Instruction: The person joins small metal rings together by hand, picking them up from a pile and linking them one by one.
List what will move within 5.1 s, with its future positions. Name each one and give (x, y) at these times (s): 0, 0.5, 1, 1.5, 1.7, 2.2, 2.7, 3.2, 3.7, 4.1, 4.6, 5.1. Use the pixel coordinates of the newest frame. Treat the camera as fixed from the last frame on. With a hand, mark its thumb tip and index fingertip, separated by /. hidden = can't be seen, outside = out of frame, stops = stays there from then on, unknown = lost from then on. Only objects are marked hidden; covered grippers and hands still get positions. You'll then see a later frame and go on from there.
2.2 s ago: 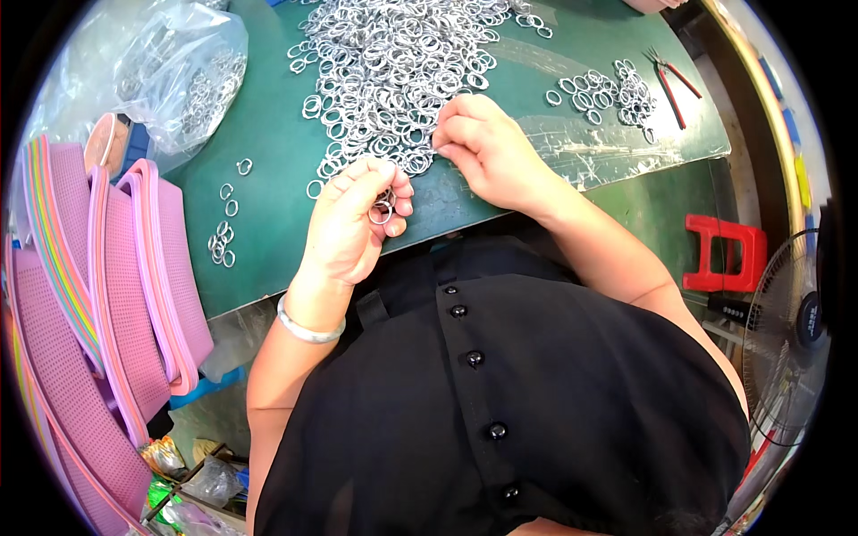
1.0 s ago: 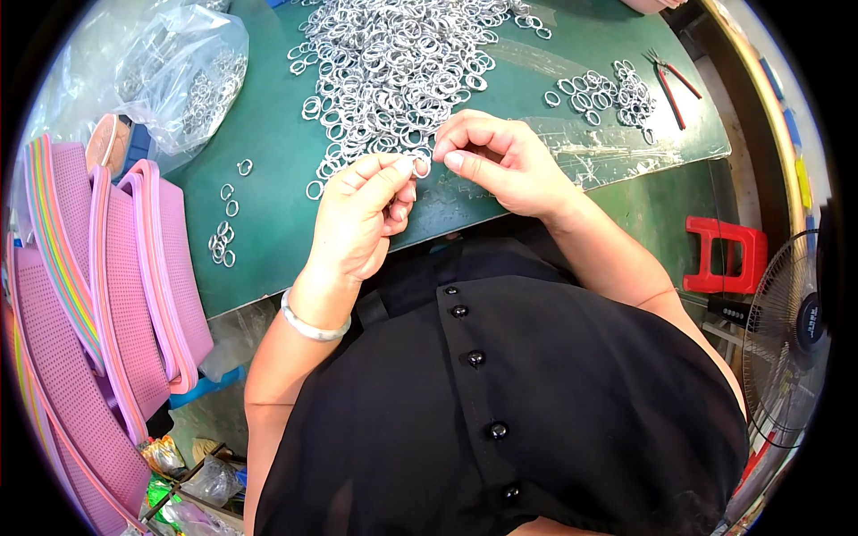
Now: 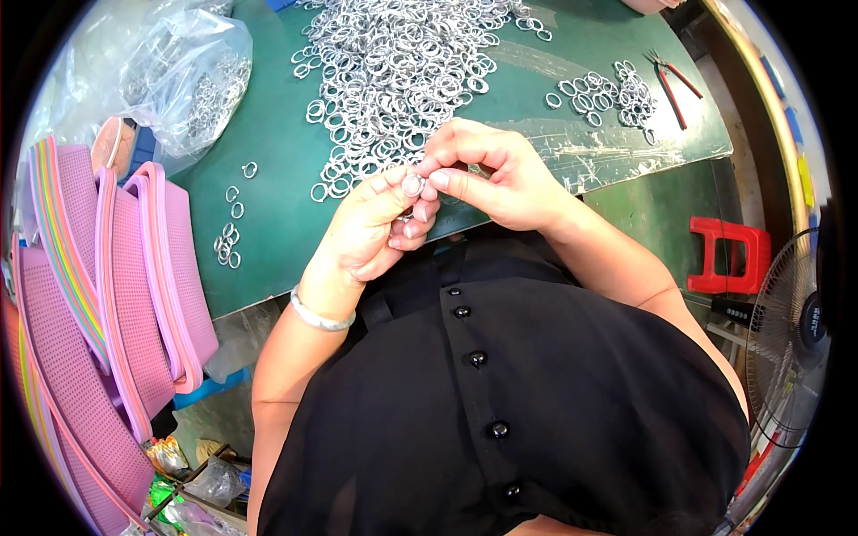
bunch of silver metal rings: (404, 216) (397, 211) (398, 211) (387, 192) (389, 198) (380, 190) (383, 212) (391, 218) (394, 215) (400, 214) (403, 220) (400, 200)
silver metal ring: hidden (451, 144) (441, 159) (431, 174) (437, 179) (432, 176) (416, 172) (404, 181) (403, 184) hidden hidden hidden
silver metal ring: hidden hidden hidden hidden hidden hidden hidden hidden (471, 141) (467, 146) (463, 158) (441, 175)
left hand: (415, 172)/(427, 188) (405, 174)/(411, 186) (405, 180)/(420, 172) (428, 181)/(427, 163) (432, 188)/(432, 175) (415, 176)/(418, 173) (400, 165)/(411, 172) (406, 173)/(417, 183) (404, 186)/(431, 170) (411, 178)/(419, 180) (426, 183)/(434, 176) (443, 191)/(436, 164)
right hand: (439, 179)/(430, 173) (475, 133)/(470, 125) (457, 153)/(456, 148) (454, 171)/(454, 175) (452, 171)/(445, 175) (452, 169)/(437, 166) (452, 183)/(442, 174) (451, 178)/(445, 172) (485, 133)/(477, 126) (478, 145)/(476, 132) (473, 153)/(475, 141) (460, 175)/(466, 163)

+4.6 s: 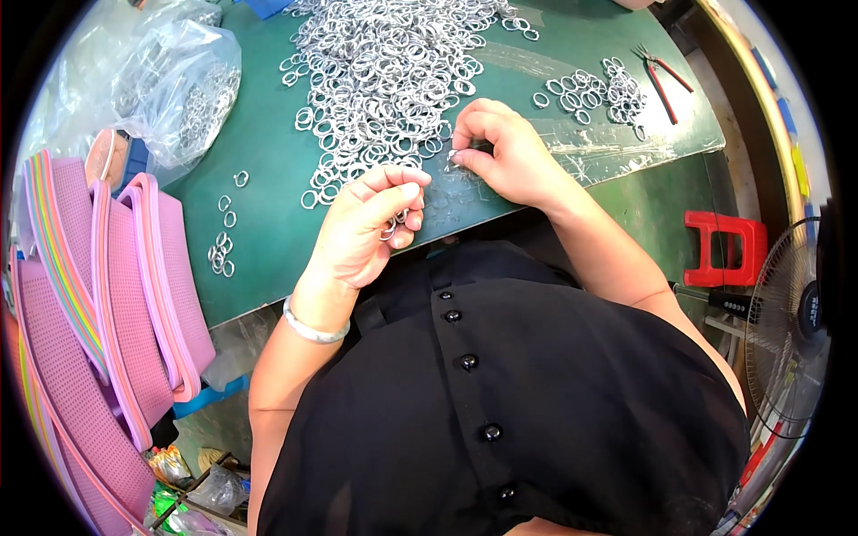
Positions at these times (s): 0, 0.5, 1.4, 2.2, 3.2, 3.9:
bunch of silver metal rings: (393, 225) (389, 205) (380, 212) (364, 209) hidden hidden
silver metal ring: (452, 161) (429, 179) (404, 175) (372, 174) hidden hidden
left hand: (414, 188)/(423, 180) (432, 195)/(424, 168) (391, 167)/(404, 172) (361, 176)/(388, 147) (110, 51)/(116, 56) (377, 214)/(370, 172)
right hand: (461, 156)/(463, 144) (448, 178)/(454, 166) (452, 158)/(446, 144) (457, 153)/(451, 144) (453, 150)/(446, 139) (435, 176)/(430, 165)

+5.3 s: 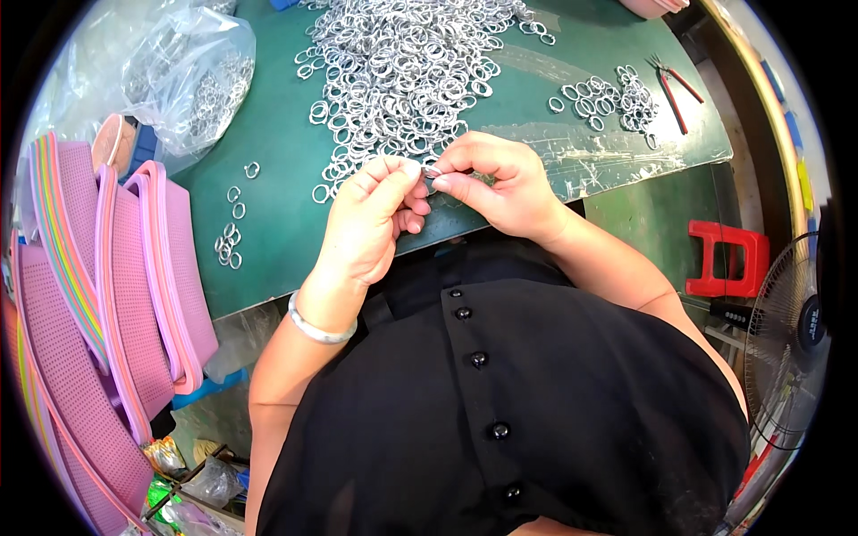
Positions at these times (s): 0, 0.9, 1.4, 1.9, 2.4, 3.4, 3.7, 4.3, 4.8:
silver metal ring: (429, 172) (434, 177) (431, 181) (436, 190) (437, 186) (436, 180) (440, 179) (441, 180) (446, 186)
left hand: (410, 165)/(418, 174) (411, 168)/(416, 176) (413, 160)/(421, 177) (423, 168)/(427, 183) (410, 163)/(427, 180) (422, 181)/(435, 190) (425, 182)/(438, 191) (427, 183)/(445, 194) (431, 184)/(446, 200)
right hand: (443, 184)/(439, 173) (449, 174)/(433, 178) (446, 188)/(435, 189) (450, 178)/(440, 182) (453, 177)/(446, 185) (461, 178)/(451, 174) (457, 180)/(448, 178) stops

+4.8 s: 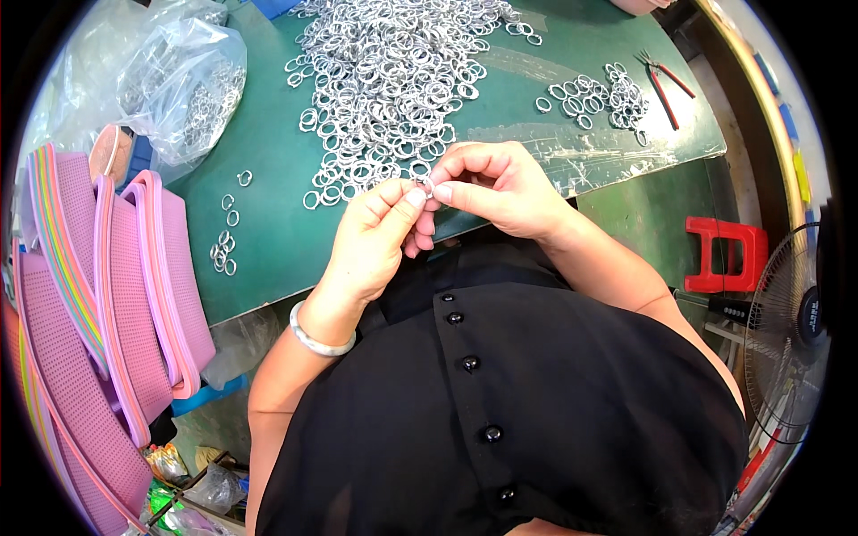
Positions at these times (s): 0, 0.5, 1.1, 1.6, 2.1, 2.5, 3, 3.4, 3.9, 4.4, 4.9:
silver metal ring: (428, 190) (470, 138) (549, 108) stops
silver metal ring: hidden hidden hidden (429, 175) (420, 179) (414, 185) (382, 181) (366, 209) hidden hidden hidden
silver metal ring: hidden hidden hidden hidden hidden hidden (415, 188) (414, 190) (418, 190) (420, 199) (388, 187)
left hand: (418, 189)/(433, 204) (424, 192)/(434, 206) (402, 194)/(408, 197) (429, 186)/(426, 177) (412, 190)/(419, 175) (396, 179)/(405, 178) (371, 175)/(389, 179) (353, 180)/(375, 169) (408, 200)/(408, 193) (413, 209)/(406, 198) (378, 179)/(383, 189)
right hand: (443, 190)/(434, 191) (488, 139)/(487, 142) (457, 143)/(463, 126) (444, 173)/(446, 162) (439, 182)/(434, 173) (436, 185)/(434, 177) (443, 173)/(439, 166) (427, 193)/(427, 177) (430, 195)/(420, 175) (437, 199)/(413, 161) (431, 177)/(422, 158)

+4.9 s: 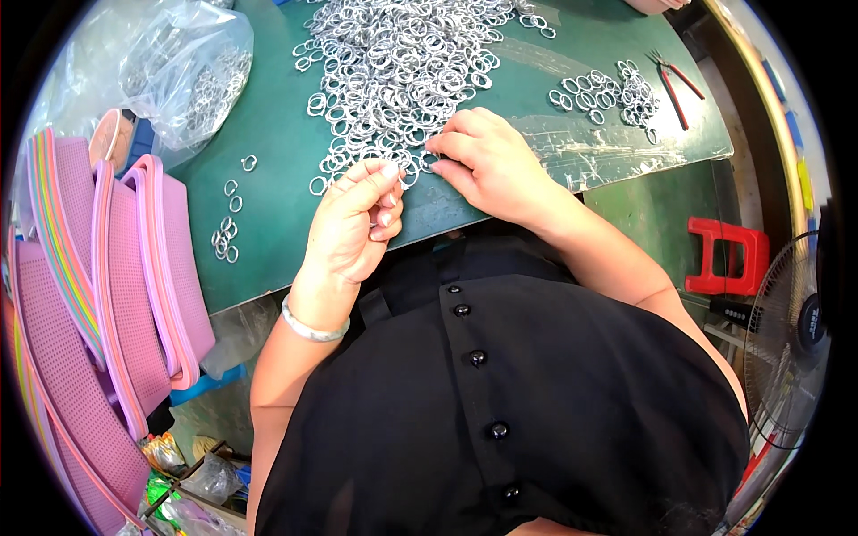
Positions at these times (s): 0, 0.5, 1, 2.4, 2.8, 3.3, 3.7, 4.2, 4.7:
silver metal ring: hidden (434, 163) (431, 171) (397, 168) (380, 173) hidden hidden hidden hidden
silver metal ring: hidden hidden hidden (430, 157) (428, 158) (430, 159) (429, 164) (422, 165) (403, 172)
bunch of silver metal rings: hidden (378, 214) (382, 215) (381, 208) (376, 208) (382, 217) (393, 185) (391, 199) (390, 213)
left hand: (389, 165)/(394, 176) (386, 168)/(392, 175) (402, 180)/(400, 168) (390, 162)/(401, 173) (385, 184)/(403, 155) (396, 173)/(410, 168) (429, 177)/(426, 164) (408, 167)/(421, 164) (401, 168)/(420, 169)
right hand: (442, 166)/(434, 146) (445, 166)/(444, 153) (447, 170)/(436, 139) (453, 159)/(450, 144) (439, 167)/(438, 160) (442, 165)/(442, 162) (445, 176)/(446, 168) (460, 163)/(462, 156) (455, 160)/(457, 155)

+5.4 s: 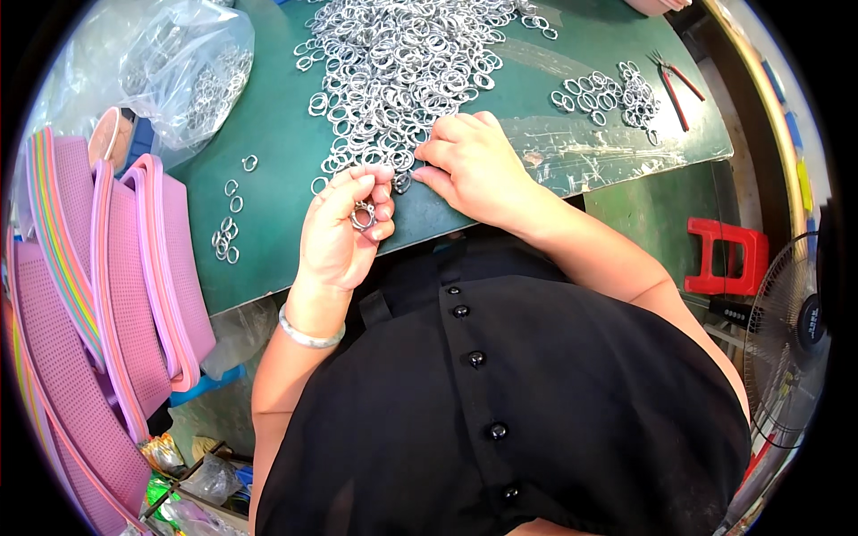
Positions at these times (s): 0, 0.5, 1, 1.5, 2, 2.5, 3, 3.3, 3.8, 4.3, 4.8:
silver metal ring: hidden (423, 165) (436, 172) (443, 171) (424, 171) (414, 175) (407, 170) (406, 171) (425, 181) (410, 186) hidden
bunch of silver metal rings: (362, 216) (378, 221) (383, 203) (392, 204) (394, 214) (392, 213) (387, 215) (385, 214) (381, 208) (364, 221) (348, 233)
left hand: (363, 177)/(381, 172) (396, 176)/(403, 172) (431, 196)/(425, 174) (443, 189)/(437, 177) (411, 169)/(429, 168) (408, 169)/(429, 174) (397, 169)/(422, 177) (396, 169)/(416, 176) (423, 194)/(424, 188) (405, 198)/(405, 191) (351, 202)/(349, 191)
right hand: (423, 175)/(427, 160) (442, 161)/(438, 159) (451, 162)/(441, 167) (457, 159)/(445, 164) (460, 161)/(446, 160) (458, 162)/(445, 163) (452, 160)/(439, 161) (448, 161)/(437, 161) (439, 182)/(429, 170) (441, 176)/(433, 168) (417, 187)/(414, 176)

